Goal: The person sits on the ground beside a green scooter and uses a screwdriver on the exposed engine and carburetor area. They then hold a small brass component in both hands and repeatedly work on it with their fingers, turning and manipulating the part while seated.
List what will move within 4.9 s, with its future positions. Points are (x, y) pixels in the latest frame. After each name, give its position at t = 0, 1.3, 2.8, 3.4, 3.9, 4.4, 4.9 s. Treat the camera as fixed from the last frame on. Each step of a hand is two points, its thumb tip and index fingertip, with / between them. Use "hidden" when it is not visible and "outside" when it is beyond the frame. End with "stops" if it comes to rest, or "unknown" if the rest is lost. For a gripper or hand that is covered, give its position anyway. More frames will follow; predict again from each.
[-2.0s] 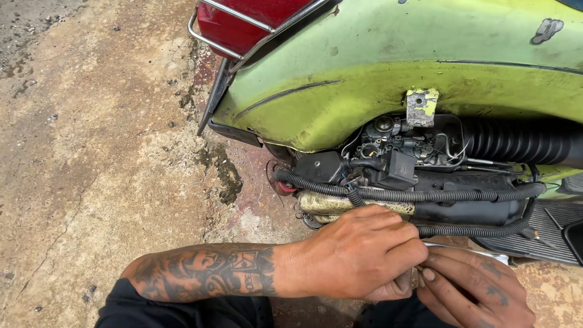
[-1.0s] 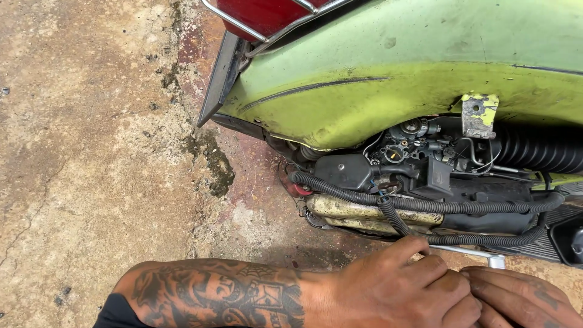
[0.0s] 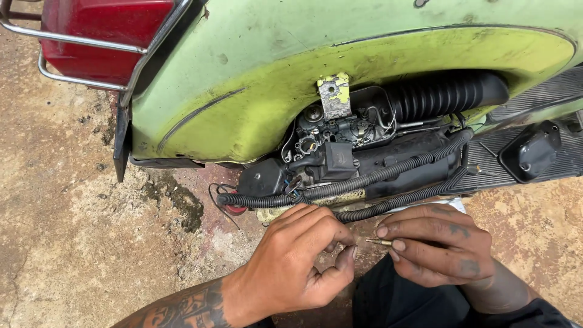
small brass carburetor jet: (380, 242) (364, 250) (367, 229) (367, 228) (371, 227) (363, 222) (368, 225)
left hand: (350, 248)/(347, 243) (360, 269)/(355, 252) (362, 240)/(359, 230) (364, 232)/(365, 220) (370, 229)/(370, 224) (357, 227)/(356, 225) (359, 236)/(358, 227)
right hand: (394, 259)/(396, 249) (372, 253)/(363, 242) (381, 229)/(363, 237) (378, 234)/(369, 235) (378, 234)/(371, 230) (370, 230)/(362, 229) (377, 233)/(361, 233)

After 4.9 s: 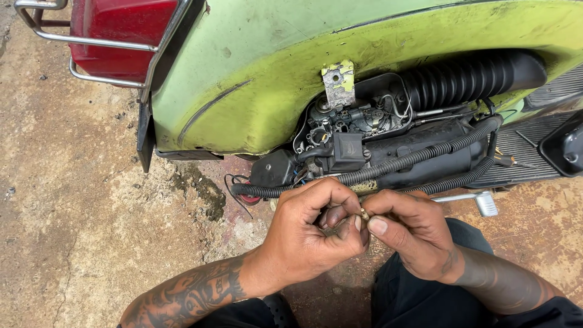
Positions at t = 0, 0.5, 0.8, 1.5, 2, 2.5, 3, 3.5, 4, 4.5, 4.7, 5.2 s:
small brass carburetor jet: (365, 216) (371, 209) (367, 210) (365, 219) (367, 220) (382, 203) (373, 209) (369, 222) stops
left hand: (356, 227)/(353, 218) (368, 216)/(363, 210) (364, 216)/(359, 214) (357, 229)/(355, 220) (360, 229)/(356, 222) (355, 227)/(351, 222) (369, 218)/(367, 209) (364, 227)/(360, 221) (360, 230)/(357, 221) (359, 231)/(356, 223) (359, 233)/(357, 223) (361, 230)/(352, 223)
right hand: (375, 224)/(361, 224) (379, 219)/(367, 215) (374, 220)/(367, 219) (371, 229)/(368, 222) (369, 228)/(371, 223) (375, 213)/(390, 205) (370, 224)/(379, 215) (366, 229)/(373, 222) (369, 236)/(367, 223) (373, 232)/(367, 228) (375, 231)/(368, 231) (376, 228)/(362, 231)

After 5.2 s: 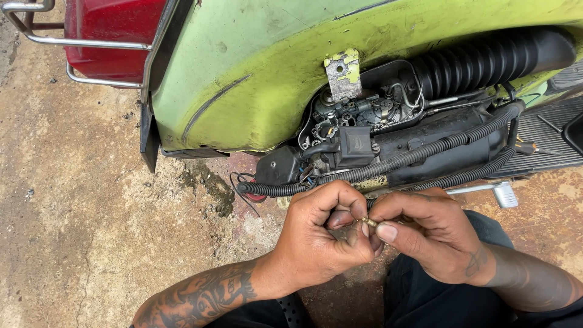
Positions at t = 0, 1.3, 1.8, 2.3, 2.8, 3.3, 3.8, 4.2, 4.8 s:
small brass carburetor jet: (371, 222) (395, 223) (394, 226) (389, 230) (390, 231) (382, 232) (384, 238) (388, 235) (402, 240)
left hand: (367, 230)/(357, 224) (380, 236)/(372, 229) (376, 235)/(358, 236) (368, 233)/(377, 218) (373, 241)/(380, 225) (369, 238)/(369, 226) (374, 245)/(367, 228) (378, 242)/(375, 230) (371, 235)/(367, 227)
right hand: (383, 229)/(369, 231) (395, 235)/(401, 221) (397, 237)/(400, 224) (391, 239)/(396, 227) (387, 239)/(394, 228) (382, 239)/(386, 230) (382, 243)/(388, 232) (387, 239)/(394, 229) (400, 244)/(400, 230)

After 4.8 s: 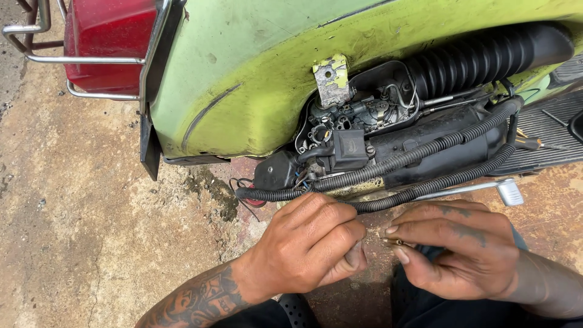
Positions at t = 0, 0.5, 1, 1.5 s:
small brass carburetor jet: (396, 242) (382, 229) (385, 227) (362, 230)
left hand: (361, 239)/(359, 230) (371, 239)/(369, 227) (368, 240)/(375, 223) (345, 236)/(344, 220)
right hand: (393, 247)/(394, 232) (393, 240)/(389, 219) (394, 231)/(394, 215) (377, 243)/(372, 226)

